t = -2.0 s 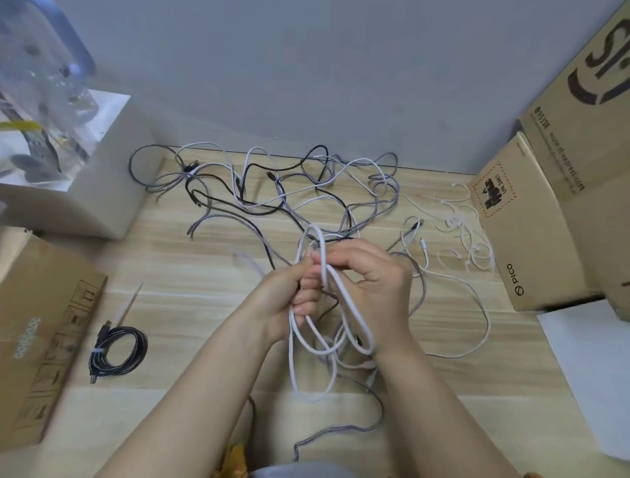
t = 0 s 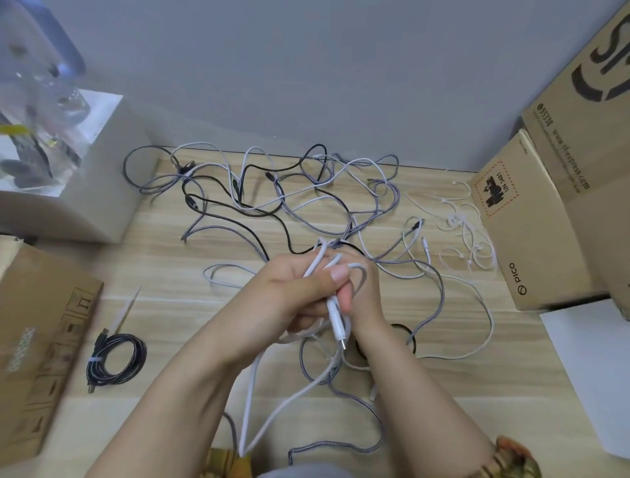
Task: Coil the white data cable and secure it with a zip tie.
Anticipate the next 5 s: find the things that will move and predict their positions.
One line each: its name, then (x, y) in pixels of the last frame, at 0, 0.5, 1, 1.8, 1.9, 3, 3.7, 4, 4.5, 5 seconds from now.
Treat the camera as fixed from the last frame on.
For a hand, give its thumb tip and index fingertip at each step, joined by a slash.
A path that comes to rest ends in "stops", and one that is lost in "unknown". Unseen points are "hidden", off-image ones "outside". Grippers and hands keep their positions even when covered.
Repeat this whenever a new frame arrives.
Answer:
white data cable: (310, 320) (307, 296) (319, 283) (326, 256) (326, 257) (304, 263) (307, 334) (290, 310) (308, 313) (296, 340)
tangle of gray, black and white cables: (300, 225) (300, 225) (300, 225) (300, 225) (300, 225) (300, 225) (334, 266) (326, 245) stops
left hand: (347, 268)/(348, 312) (324, 241)/(339, 284) (334, 216)/(334, 266) (338, 279)/(333, 286) (344, 277)/(345, 277) (318, 220)/(309, 234) (322, 291)/(313, 300) (296, 274)/(288, 280) (324, 282)/(320, 297) (307, 348)/(302, 362)

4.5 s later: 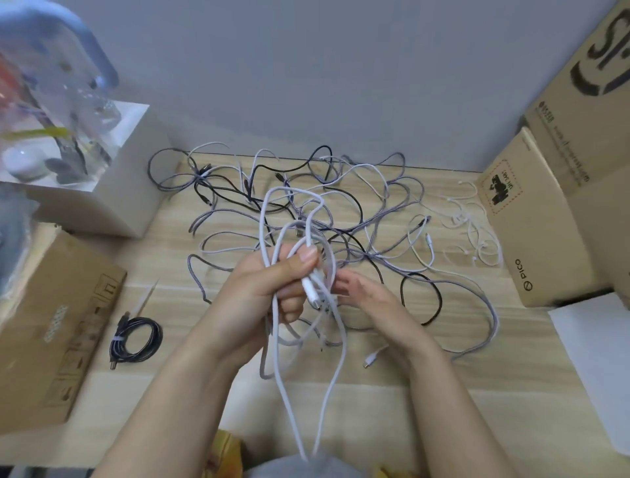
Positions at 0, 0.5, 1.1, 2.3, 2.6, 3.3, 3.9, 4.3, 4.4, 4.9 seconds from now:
white data cable: (300, 281) (298, 322) (298, 344) (312, 298) (318, 297) (336, 306) (312, 288) (327, 303) (330, 313) (305, 284)
left hand: (314, 253)/(312, 268) (307, 328)/(301, 340) (311, 354)/(296, 312) (335, 251)/(326, 205) (353, 274)/(328, 200) (355, 316)/(371, 346) (341, 269)/(314, 212) (341, 293)/(355, 296) (348, 293)/(351, 333) (324, 272)/(342, 229)
right hand: (336, 281)/(320, 272) (372, 350)/(376, 365) (403, 326)/(385, 300) (310, 310)/(326, 339) (316, 317)/(340, 352) (349, 278)/(351, 288) (309, 326)/(329, 367) (312, 333)/(322, 348) (321, 320)/(342, 318) (312, 309)/(313, 339)

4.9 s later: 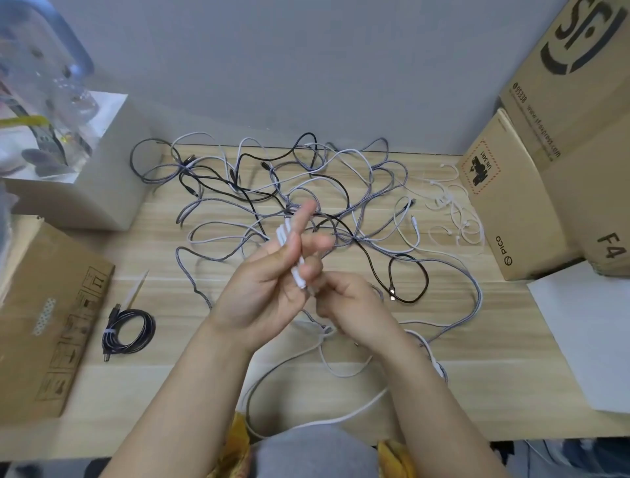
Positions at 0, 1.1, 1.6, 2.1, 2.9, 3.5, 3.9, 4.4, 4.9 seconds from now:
white data cable: (293, 258) (300, 269) (293, 256) (307, 291) (298, 256) (331, 283) (272, 241) (309, 280) (305, 251)
left hand: (310, 242)/(327, 204) (322, 262)/(360, 243) (312, 250)/(294, 208) (331, 292)/(326, 327) (313, 265)/(310, 236) (325, 262)/(335, 289) (242, 194)/(266, 178) (327, 255)/(318, 320) (270, 197)/(362, 242)
right hand: (302, 284)/(304, 311) (332, 259)/(323, 267) (305, 313)/(312, 334) (335, 283)/(331, 282) (312, 308)/(304, 310) (316, 264)/(318, 250) (289, 303)/(301, 307) (313, 291)/(328, 284) (331, 261)/(326, 279)

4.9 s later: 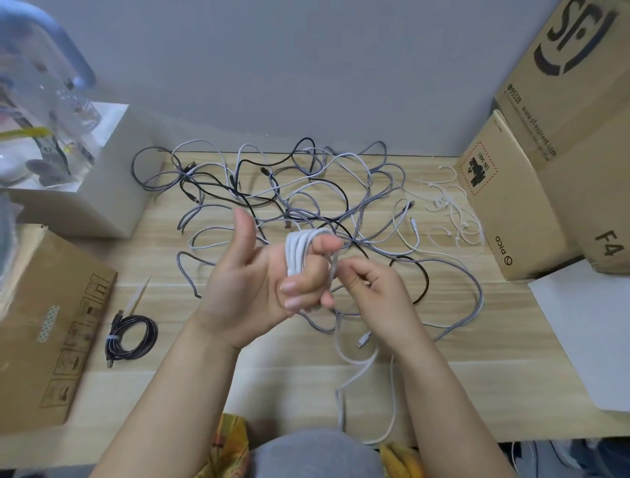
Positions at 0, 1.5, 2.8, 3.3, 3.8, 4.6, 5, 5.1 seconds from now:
white data cable: (303, 253) (300, 254) (305, 243) (300, 263) (301, 253) (285, 244) (294, 259) (297, 266)
left hand: (267, 201)/(358, 244) (274, 220)/(285, 230) (284, 204)/(313, 206) (316, 253)/(328, 273) (255, 207)/(320, 257) (229, 195)/(309, 206) (283, 214)/(318, 216) (293, 232)/(328, 259)
right hand: (330, 263)/(325, 282) (318, 314)/(319, 320) (314, 274)/(322, 303) (310, 295)/(312, 299) (336, 263)/(326, 271) (307, 301)/(300, 300) (307, 304)/(315, 312) (317, 298)/(315, 294)

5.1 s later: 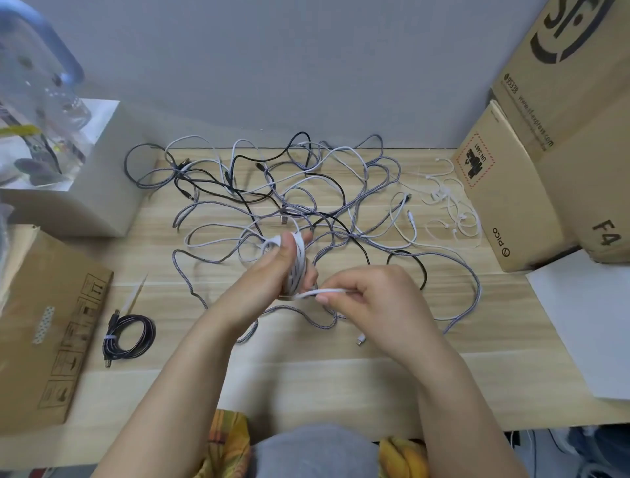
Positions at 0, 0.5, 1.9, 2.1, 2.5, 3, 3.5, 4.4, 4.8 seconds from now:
white data cable: (293, 262) (309, 282) (251, 274) (235, 256) (320, 292) (303, 262) (319, 288) (361, 251) (372, 242)
left hand: (288, 228)/(324, 254) (309, 243)/(363, 297) (234, 253)/(242, 242) (221, 239)/(246, 233) (326, 254)/(341, 302) (233, 212)/(355, 231) (307, 218)/(355, 288) (344, 218)/(362, 250) (383, 233)/(392, 240)
right hand: (314, 294)/(312, 290) (345, 251)/(336, 257) (356, 287)/(398, 313) (340, 310)/(382, 327) (379, 247)/(408, 286) (385, 247)/(389, 257) (315, 297)/(322, 300) (355, 222)/(337, 239) (376, 226)/(362, 232)

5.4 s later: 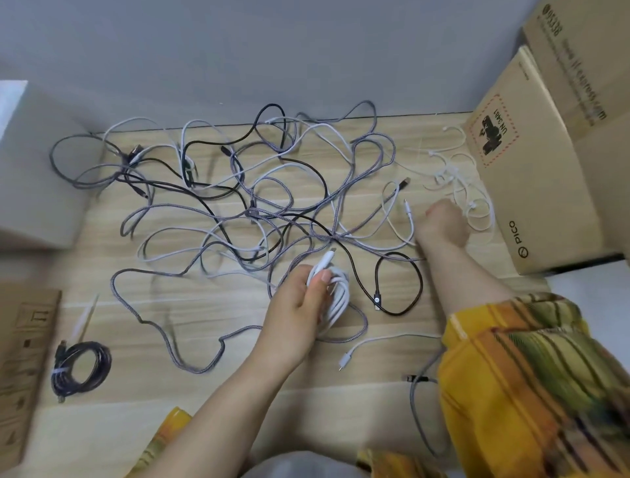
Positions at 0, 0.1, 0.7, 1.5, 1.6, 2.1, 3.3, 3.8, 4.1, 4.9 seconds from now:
white data cable: (331, 291) (329, 291) (281, 301) (231, 320) (238, 325) (256, 311) (245, 307) (258, 306) (244, 328) (244, 340)
translucent white zip tie: hidden hidden (379, 212) (300, 438) (299, 441) (315, 438) (266, 365) (249, 451) (213, 382) (223, 343)
left hand: (324, 267)/(328, 290) (320, 264)/(327, 289) (267, 280)/(276, 302) (252, 326)/(225, 301) (265, 337)/(227, 304) (269, 319)/(259, 274) (265, 320)/(248, 263) (260, 315)/(267, 263) (250, 326)/(278, 293) (267, 330)/(278, 288)
right hand: (430, 222)/(434, 211) (432, 223)/(430, 213) (374, 206)/(369, 197) (295, 317)/(299, 343) (291, 318)/(296, 346) (274, 322)/(279, 344) (244, 339)/(253, 326) outside/(242, 380) (225, 379)/(228, 451) (219, 390)/(239, 399)

